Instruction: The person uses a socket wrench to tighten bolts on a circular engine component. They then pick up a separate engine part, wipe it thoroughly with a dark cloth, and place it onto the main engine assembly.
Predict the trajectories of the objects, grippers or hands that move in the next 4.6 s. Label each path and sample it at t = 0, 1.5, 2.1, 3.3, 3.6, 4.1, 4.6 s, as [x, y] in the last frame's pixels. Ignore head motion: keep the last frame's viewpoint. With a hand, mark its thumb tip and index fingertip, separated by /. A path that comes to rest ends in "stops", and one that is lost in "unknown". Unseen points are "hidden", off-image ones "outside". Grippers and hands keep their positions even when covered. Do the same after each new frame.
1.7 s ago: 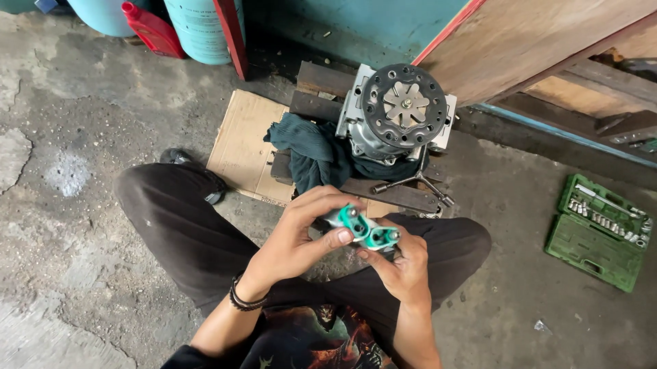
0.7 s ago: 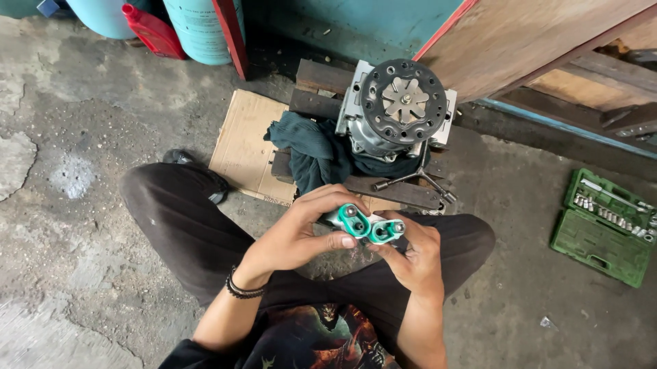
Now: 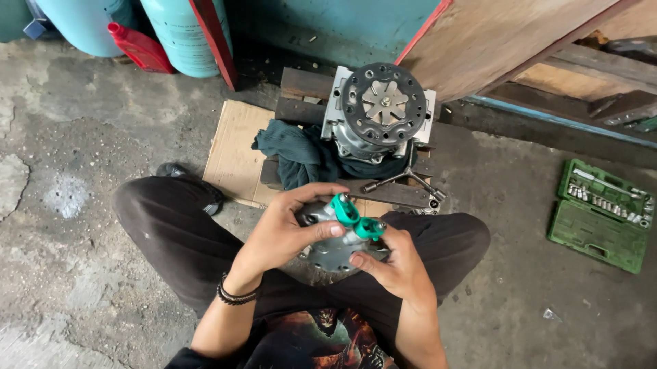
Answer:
round silver compressor cover with green port caps: [339, 236] [340, 220] [334, 220] [293, 197] [270, 171] [286, 166] [375, 107]
left hand: [346, 237]/[347, 193] [277, 232]/[327, 219] [270, 226]/[319, 219] [226, 212]/[269, 186] [207, 196]/[244, 157] [239, 160]/[285, 121] [369, 181]/[342, 55]
right hand: [348, 255]/[353, 238] [334, 261]/[340, 264] [339, 268]/[349, 262] [415, 220]/[405, 227] [319, 229]/[327, 191] [301, 226]/[303, 169] [403, 152]/[420, 110]

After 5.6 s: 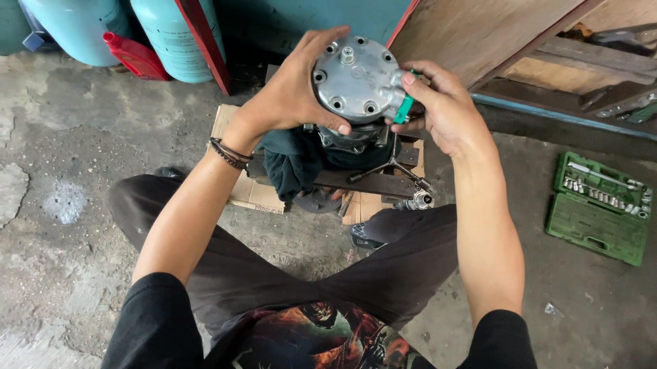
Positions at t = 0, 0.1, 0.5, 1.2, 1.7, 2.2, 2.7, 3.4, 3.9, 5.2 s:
left hand: [350, 134]/[347, 30] [348, 131]/[346, 30] [347, 130]/[348, 33] [339, 128]/[345, 46] [337, 126]/[345, 46] [337, 129]/[346, 48] [339, 119]/[345, 45] [352, 141]/[348, 35] [354, 140]/[349, 47] [349, 138]/[345, 46]
right hand: [407, 79]/[398, 71] [409, 80]/[400, 71] [415, 78]/[406, 71] [412, 77]/[406, 67] [410, 84]/[406, 72] [409, 88]/[407, 75] [409, 87]/[409, 72] [394, 128]/[404, 70] [384, 141]/[395, 71] [383, 136]/[394, 70]

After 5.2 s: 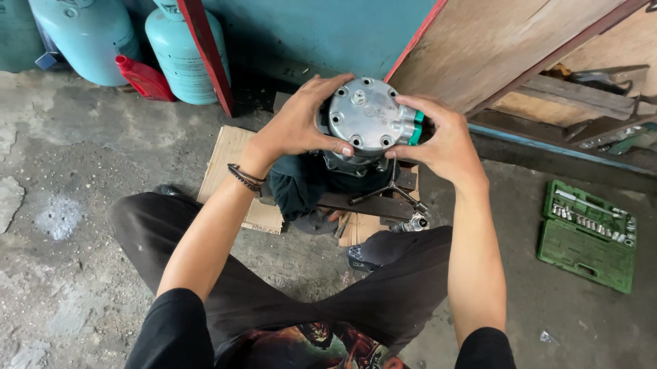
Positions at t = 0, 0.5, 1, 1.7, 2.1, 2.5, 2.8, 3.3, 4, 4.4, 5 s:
dark teal cloth: [298, 184] [298, 184] [298, 184] [298, 184] [298, 184] [298, 184] [298, 184] [298, 184] [286, 172] [320, 150] [349, 113]
left hand: [352, 160]/[351, 78] [359, 112]/[367, 75] [373, 147]/[373, 86] [375, 132]/[375, 84] [343, 114]/[369, 79] [316, 114]/[327, 95] [290, 141]/[279, 152] [282, 158]/[278, 167] [255, 146]/[263, 145] [325, 108]/[328, 96] [349, 125]/[359, 94]
right hand: [384, 159]/[395, 100] [382, 161]/[392, 106] [393, 167]/[410, 110] [413, 125]/[434, 85] [369, 122]/[384, 85] [372, 119]/[375, 94] [363, 173]/[364, 166] [334, 205]/[346, 204] [312, 207]/[321, 193] [317, 199]/[333, 182] [388, 130]/[409, 96]

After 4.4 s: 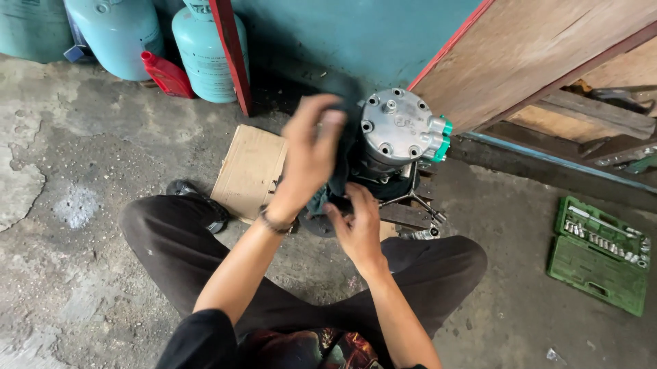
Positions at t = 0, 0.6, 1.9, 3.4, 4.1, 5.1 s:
dark teal cloth: [334, 159] [362, 127] [363, 143] [364, 136] [348, 136] [339, 131]
left hand: [339, 117]/[342, 105] [362, 134]/[373, 104] [379, 152]/[382, 139] [369, 139]/[363, 120] [361, 136]/[368, 95] [359, 95]/[368, 77]
right hand: [326, 204]/[343, 188] [400, 140]/[423, 107] [397, 145]/[408, 114] stops

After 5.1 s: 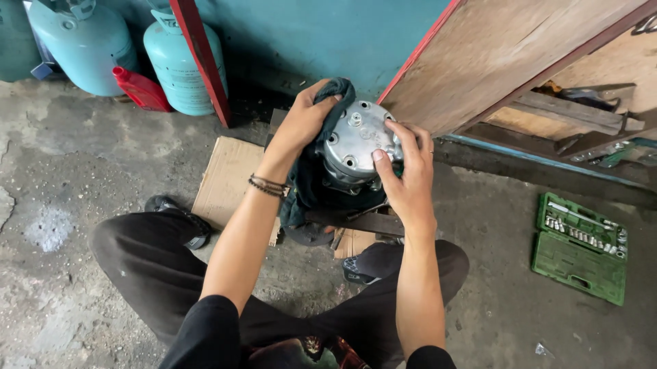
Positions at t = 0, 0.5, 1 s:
dark teal cloth: [318, 138] [314, 154] [328, 168]
left hand: [338, 100]/[347, 81] [320, 152]/[307, 104] [371, 186]/[327, 117]

